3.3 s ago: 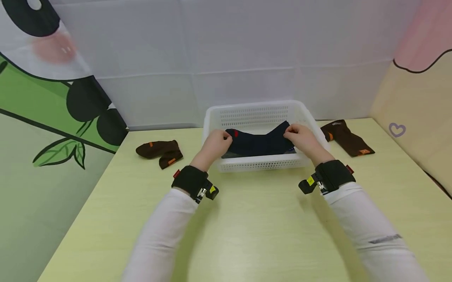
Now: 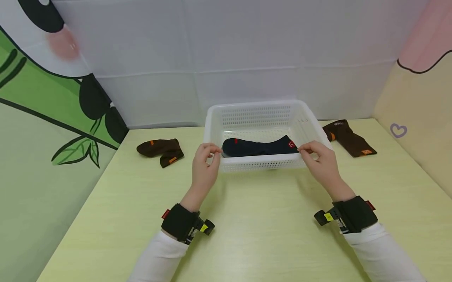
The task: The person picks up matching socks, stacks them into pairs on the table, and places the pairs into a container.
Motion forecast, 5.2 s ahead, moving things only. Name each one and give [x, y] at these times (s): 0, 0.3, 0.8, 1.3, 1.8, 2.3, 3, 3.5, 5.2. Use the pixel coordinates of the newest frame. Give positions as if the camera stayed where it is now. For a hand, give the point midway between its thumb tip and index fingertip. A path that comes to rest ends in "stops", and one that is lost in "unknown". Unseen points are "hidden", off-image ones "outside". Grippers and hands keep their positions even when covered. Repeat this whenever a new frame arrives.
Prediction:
brown sock with orange marks: [348, 137] [348, 137] [348, 137] [348, 137] [348, 137] [348, 137] [347, 136] [346, 139] [349, 160]
left hand: [214, 153] [210, 158] [203, 165] [205, 172] [206, 175] stops
right hand: [294, 151] [295, 156] [292, 166] [294, 170] [292, 173] [300, 167] [337, 149] [343, 156] [348, 171]

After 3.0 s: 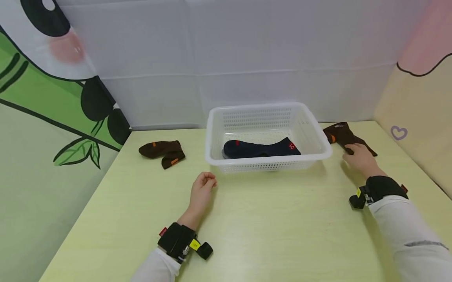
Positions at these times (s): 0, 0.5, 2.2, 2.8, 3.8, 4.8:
brown sock with orange marks: [347, 138] [346, 141] [350, 162] [344, 161] [338, 184] [309, 191]
right hand: [338, 150] [344, 158] [348, 172] [331, 154] [323, 187] [290, 197]

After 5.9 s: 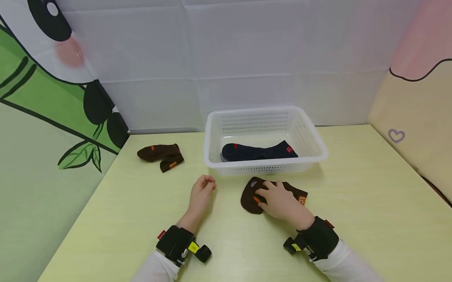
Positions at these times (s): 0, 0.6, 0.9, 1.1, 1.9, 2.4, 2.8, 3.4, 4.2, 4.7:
brown sock with orange marks: [270, 193] [264, 193] [264, 194] [263, 194] [250, 193] [248, 199] [247, 194] [259, 193] [260, 195] hidden
left hand: [208, 181] [211, 181] [218, 186] [223, 192] [232, 191] [235, 192] [225, 185] [219, 179] [219, 185] unknown
right hand: [252, 198] [244, 195] [262, 187] [272, 192] [252, 191] [250, 199] [254, 190] [271, 177] [273, 177] unknown

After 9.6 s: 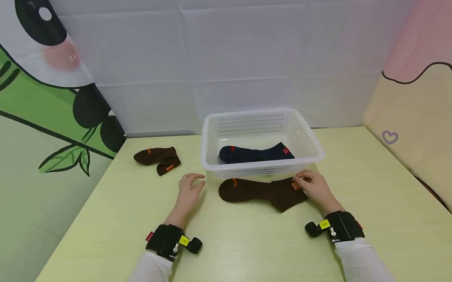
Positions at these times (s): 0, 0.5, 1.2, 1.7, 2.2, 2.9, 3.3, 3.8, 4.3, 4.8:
brown sock with orange marks: [161, 157] [161, 157] [160, 156] [161, 158] [164, 166] [172, 176] [173, 176] [173, 178] [177, 187] [179, 188]
left hand: [199, 179] [173, 171] [166, 167] [167, 169] [171, 175] [182, 185] [183, 185] [185, 187] [193, 195] [190, 188]

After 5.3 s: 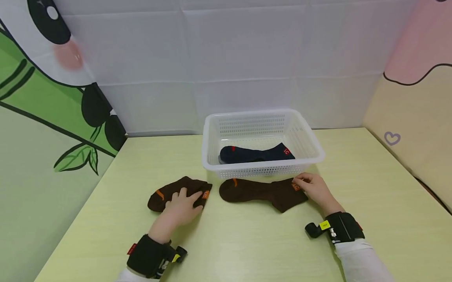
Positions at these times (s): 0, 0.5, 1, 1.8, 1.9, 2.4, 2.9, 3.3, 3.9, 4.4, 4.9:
brown sock with orange marks: [182, 190] [193, 206] [210, 217] [230, 219] [231, 219] [233, 219] [233, 218] [234, 218] [238, 220] [244, 203] [250, 217]
left hand: [195, 199] [204, 223] [220, 239] [239, 241] [239, 241] [227, 237] [215, 242] [211, 236] [216, 225] [221, 210] [220, 200]
right hand: [287, 180] [287, 180] [286, 180] [282, 179] [278, 182] [254, 229] [251, 235] [252, 224] [254, 226] [249, 192] [254, 210]

